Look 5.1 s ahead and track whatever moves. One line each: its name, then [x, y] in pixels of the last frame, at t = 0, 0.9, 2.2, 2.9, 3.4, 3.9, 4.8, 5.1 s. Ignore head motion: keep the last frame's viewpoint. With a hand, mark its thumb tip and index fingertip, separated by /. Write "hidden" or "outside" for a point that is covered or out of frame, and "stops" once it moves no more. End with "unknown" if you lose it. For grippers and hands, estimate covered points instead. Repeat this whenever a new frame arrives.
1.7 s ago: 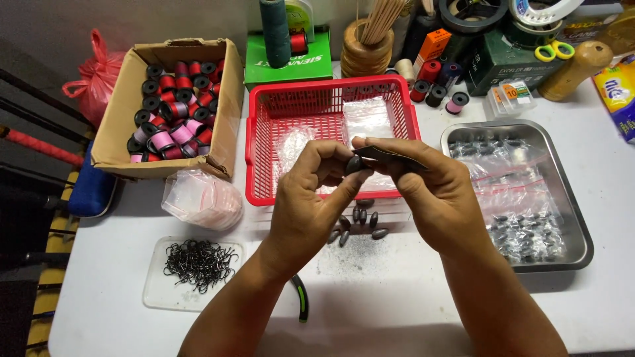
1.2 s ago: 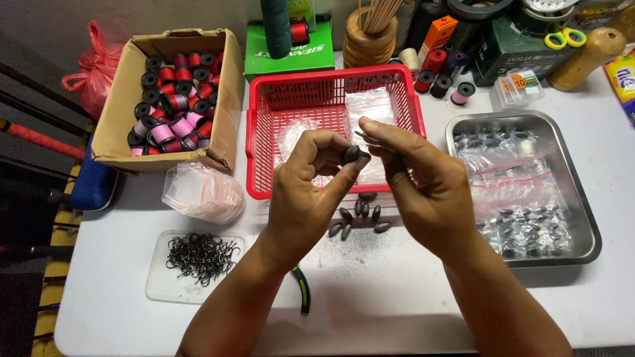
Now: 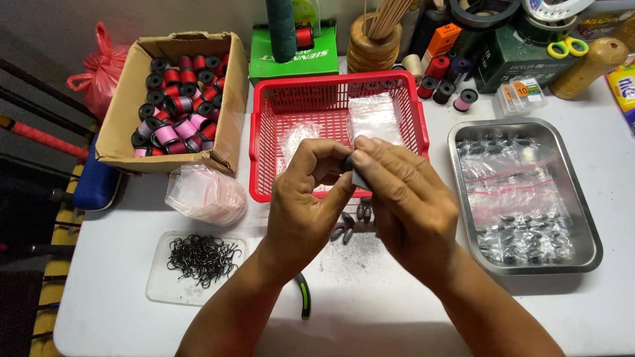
dark sandpaper piece: [361, 177] [359, 175] [359, 164] [359, 168] [362, 168] [383, 147] [357, 178] [362, 165]
left hand: [358, 175]/[351, 156] [351, 177]/[351, 160] [354, 176]/[346, 159] [352, 172]/[357, 156] [346, 167]/[360, 163] [353, 170]/[357, 161] [348, 180]/[344, 158] [353, 182]/[347, 164]
right hand: [376, 178]/[355, 157] [376, 179]/[352, 157] [373, 169]/[353, 147] [371, 172]/[354, 149] [377, 172]/[356, 148] [400, 156]/[381, 129] [368, 183]/[352, 161] [377, 167]/[359, 144]

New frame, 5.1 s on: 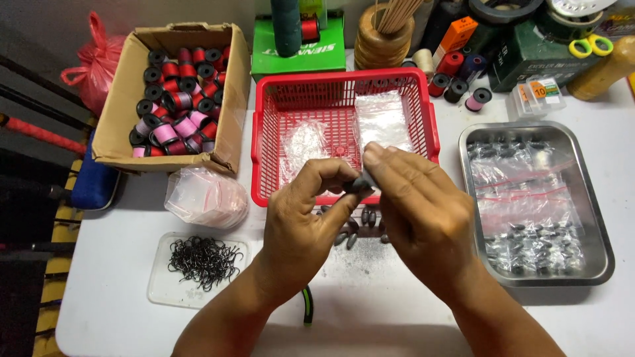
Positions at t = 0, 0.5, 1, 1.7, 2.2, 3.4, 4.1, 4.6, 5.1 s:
grey oval lead sinker: [359, 185] [353, 180] [355, 179] [356, 184] [357, 187] [359, 193] [344, 182] [348, 179] [362, 181]
dark sandpaper piece: [370, 178] [410, 165] [406, 167] [371, 188] [370, 188] [380, 167] [414, 158] [424, 167] [411, 173]
left hand: [360, 195]/[354, 176] [362, 190]/[368, 166] [369, 191]/[352, 162] [365, 197]/[355, 176] [369, 199]/[360, 176] [370, 205]/[353, 186] [348, 191]/[338, 176] [346, 189]/[362, 169] [364, 193]/[362, 174]
right hand: [386, 180]/[367, 156] [409, 176]/[416, 130] [406, 177]/[405, 134] [387, 187]/[364, 170] [389, 190]/[365, 168] [402, 182]/[381, 156] [420, 158]/[419, 143] [419, 174]/[427, 158] [402, 179]/[393, 157]

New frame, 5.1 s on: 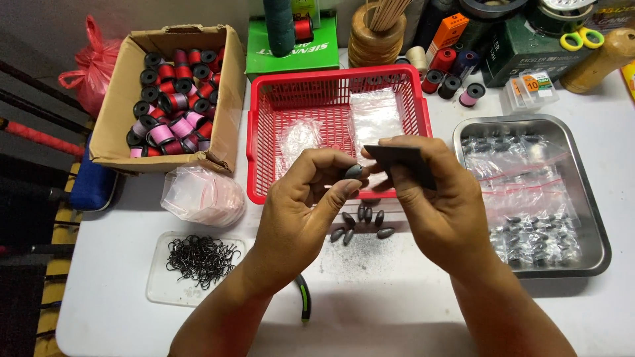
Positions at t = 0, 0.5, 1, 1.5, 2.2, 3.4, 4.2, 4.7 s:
dark sandpaper piece: [401, 164] [363, 187] [358, 191] [361, 192] [361, 202] [373, 184] [379, 159] [360, 200]
left hand: [355, 184]/[353, 166] [350, 180]/[348, 162] [349, 182]/[352, 165] [349, 182]/[342, 162] [349, 186]/[340, 173] [355, 193]/[351, 170] [344, 184]/[354, 175] [337, 176]/[348, 178]
right hand: [393, 170]/[383, 148] [369, 185]/[355, 163] [374, 187]/[353, 161] [379, 189]/[353, 164] [370, 201]/[352, 174] [388, 183]/[363, 158] [388, 165]/[374, 138] [364, 199]/[355, 173]

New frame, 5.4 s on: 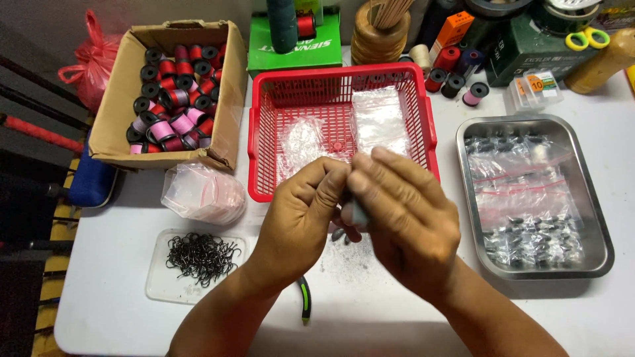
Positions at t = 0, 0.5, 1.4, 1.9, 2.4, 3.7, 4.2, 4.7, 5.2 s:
grey oval lead sinker: [348, 174] [348, 181] [359, 180] [358, 175] [355, 174] [356, 174] [354, 164] [354, 168] [351, 171]
dark sandpaper piece: [360, 211] [362, 210] [378, 176] [376, 181] [373, 182] [374, 182] [395, 159] [382, 163] [363, 182]
left hand: [342, 174]/[357, 192] [337, 172]/[355, 199] [357, 190]/[353, 177] [360, 191]/[353, 173] [353, 187]/[351, 171] [356, 187]/[348, 174] [352, 176]/[358, 152] [357, 180]/[358, 152] [357, 184]/[350, 168]
right hand: [367, 208]/[356, 179] [373, 205]/[358, 182] [384, 179]/[367, 155] [389, 182]/[370, 156] [393, 183]/[370, 159] [391, 181]/[369, 155] [411, 170]/[393, 139] [397, 174]/[381, 145] [385, 186]/[360, 160]

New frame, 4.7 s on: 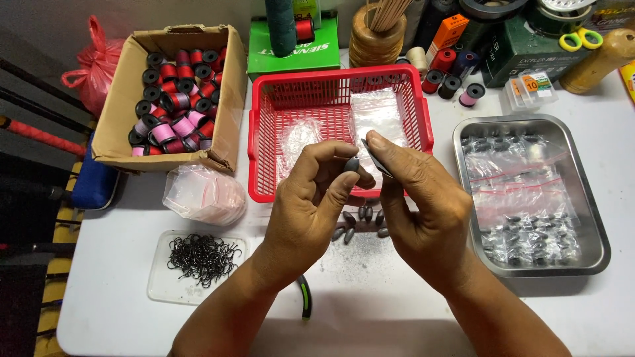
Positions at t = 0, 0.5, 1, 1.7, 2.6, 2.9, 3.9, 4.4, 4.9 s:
grey oval lead sinker: [351, 166] [348, 169] [351, 169] [353, 170] [346, 169] [345, 172] [344, 173] [340, 176] [347, 176]
dark sandpaper piece: [378, 161] [360, 179] [364, 166] [364, 169] [366, 175] [365, 182] [357, 176] [354, 181] [364, 162]
left hand: [354, 177]/[355, 151] [354, 181]/[347, 166] [351, 182]/[344, 169] [354, 182]/[346, 171] [346, 181]/[349, 161] [346, 180]/[348, 166] [336, 164]/[349, 183] [330, 167]/[346, 183] [334, 172]/[351, 185]
right hand: [393, 171]/[377, 142] [381, 183]/[357, 158] [375, 181]/[360, 149] [389, 187]/[359, 151] [385, 179]/[360, 154] [385, 180]/[360, 155] [373, 180]/[355, 156] [363, 192]/[354, 165] [381, 169]/[366, 145]

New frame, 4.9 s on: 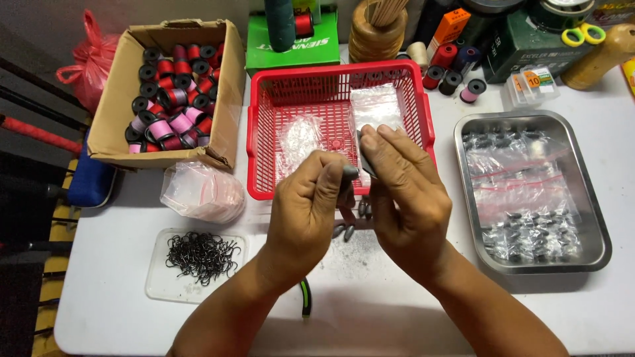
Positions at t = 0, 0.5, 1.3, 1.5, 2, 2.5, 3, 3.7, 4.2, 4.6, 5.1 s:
grey oval lead sinker: [349, 173] [351, 169] [352, 167] [347, 165] [351, 168] [358, 168] [352, 166] [352, 164] [357, 178] [350, 209] [344, 211]
dark sandpaper piece: [366, 159] [393, 156] [368, 172] [365, 177] [365, 172] [368, 164] [368, 176] [417, 146] [391, 173] [381, 197] [362, 219]
left hand: [336, 168]/[353, 182] [343, 170]/[368, 151] [357, 179]/[345, 165] [353, 178]/[341, 166] [358, 184]/[349, 169] [357, 186]/[352, 171] [356, 183]/[349, 168] [350, 173]/[364, 154] [361, 188]/[359, 173] [356, 215]/[351, 203] [348, 220]/[342, 207]
right hand: [383, 166]/[368, 142] [396, 165]/[385, 133] [378, 181]/[362, 152] [387, 183]/[362, 158] [387, 180]/[363, 152] [380, 180]/[362, 146] [383, 183]/[364, 153] [421, 153]/[410, 125] [397, 189]/[385, 155] [386, 210]/[381, 187] [371, 228]/[363, 207]

